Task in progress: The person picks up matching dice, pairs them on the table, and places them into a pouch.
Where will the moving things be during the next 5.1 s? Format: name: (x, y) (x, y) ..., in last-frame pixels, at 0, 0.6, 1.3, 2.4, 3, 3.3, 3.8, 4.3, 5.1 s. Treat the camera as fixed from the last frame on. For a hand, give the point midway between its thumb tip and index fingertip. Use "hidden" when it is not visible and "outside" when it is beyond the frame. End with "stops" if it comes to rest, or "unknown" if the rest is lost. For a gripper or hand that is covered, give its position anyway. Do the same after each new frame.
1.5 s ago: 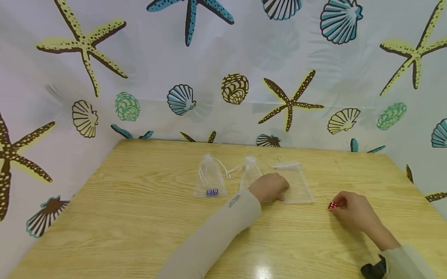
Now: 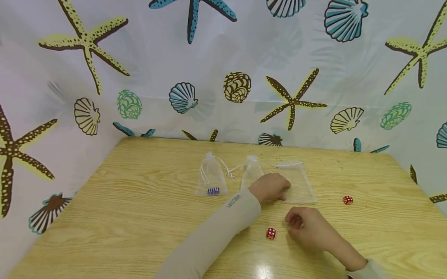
red die with white pips: (348, 200) (348, 199) (347, 199) (316, 211) (286, 227) (280, 228) (281, 232) stops
sheer white drawstring pouch: (295, 182) (295, 182) (295, 182) (295, 182) (295, 182) (295, 182) (296, 184) (295, 186) (285, 184)
left hand: (266, 190) (266, 191) (266, 190) (266, 190) (266, 189) (266, 190) (265, 191) (270, 186) (256, 180)
right hand: (270, 219) (314, 198) (323, 194) (293, 205) (267, 219) (262, 222) (265, 221) (274, 207) (276, 190)

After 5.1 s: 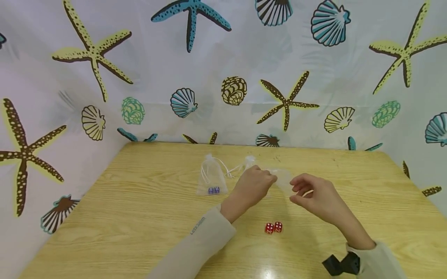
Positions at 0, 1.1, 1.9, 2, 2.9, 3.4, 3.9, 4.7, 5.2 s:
sheer white drawstring pouch: (281, 181) (268, 182) (274, 182) (273, 183) (262, 188) (266, 186) (267, 182) stops
left hand: (253, 178) (243, 178) (240, 171) (235, 165) (242, 170) (246, 174) stops
right hand: (272, 186) (262, 171) (269, 165) (267, 165) (268, 163) (263, 172) (262, 173) (256, 173) (257, 174)

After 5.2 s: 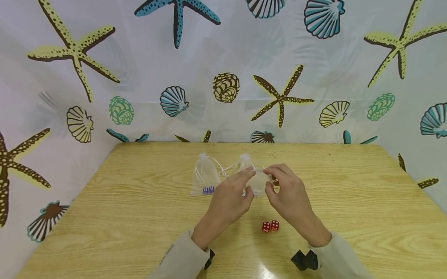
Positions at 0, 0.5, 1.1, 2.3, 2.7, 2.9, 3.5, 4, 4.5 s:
red die with white pips: (275, 226) (275, 226) (275, 226) (276, 216) (275, 192) (273, 186) (264, 183) hidden hidden
right hand: (250, 174) (251, 179) (258, 204) (258, 210) (258, 189) (255, 184) (247, 180) stops

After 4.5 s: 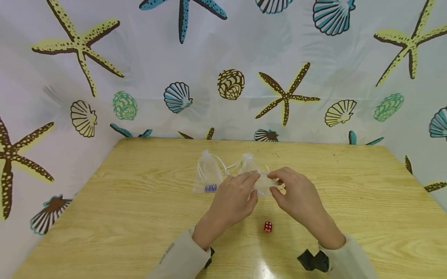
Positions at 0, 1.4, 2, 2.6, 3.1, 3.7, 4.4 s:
red die with white pips: (268, 226) (268, 226) (269, 225) (269, 225) (278, 210) (275, 187) (267, 185)
right hand: (254, 179) (253, 215) (253, 220) (253, 219) (259, 206) (257, 184) (250, 182)

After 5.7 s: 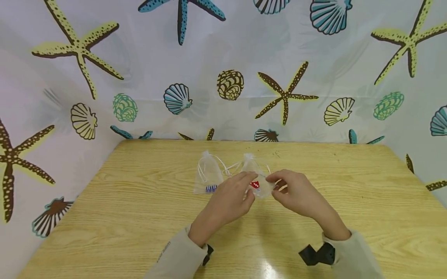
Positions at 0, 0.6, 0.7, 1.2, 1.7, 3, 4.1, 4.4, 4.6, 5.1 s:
sheer white drawstring pouch: (260, 185) (259, 186) (259, 186) (257, 185) (255, 186) (254, 186) (253, 185) (253, 183) (253, 181) (273, 180)
left hand: (240, 178) (237, 176) (236, 176) (233, 175) (230, 172) (230, 173) (216, 167) (210, 167) (211, 166) (224, 162)
right hand: (254, 181) (255, 178) (256, 177) (259, 171) (261, 175) (258, 177) (276, 171) (281, 169) (282, 163) (302, 151)

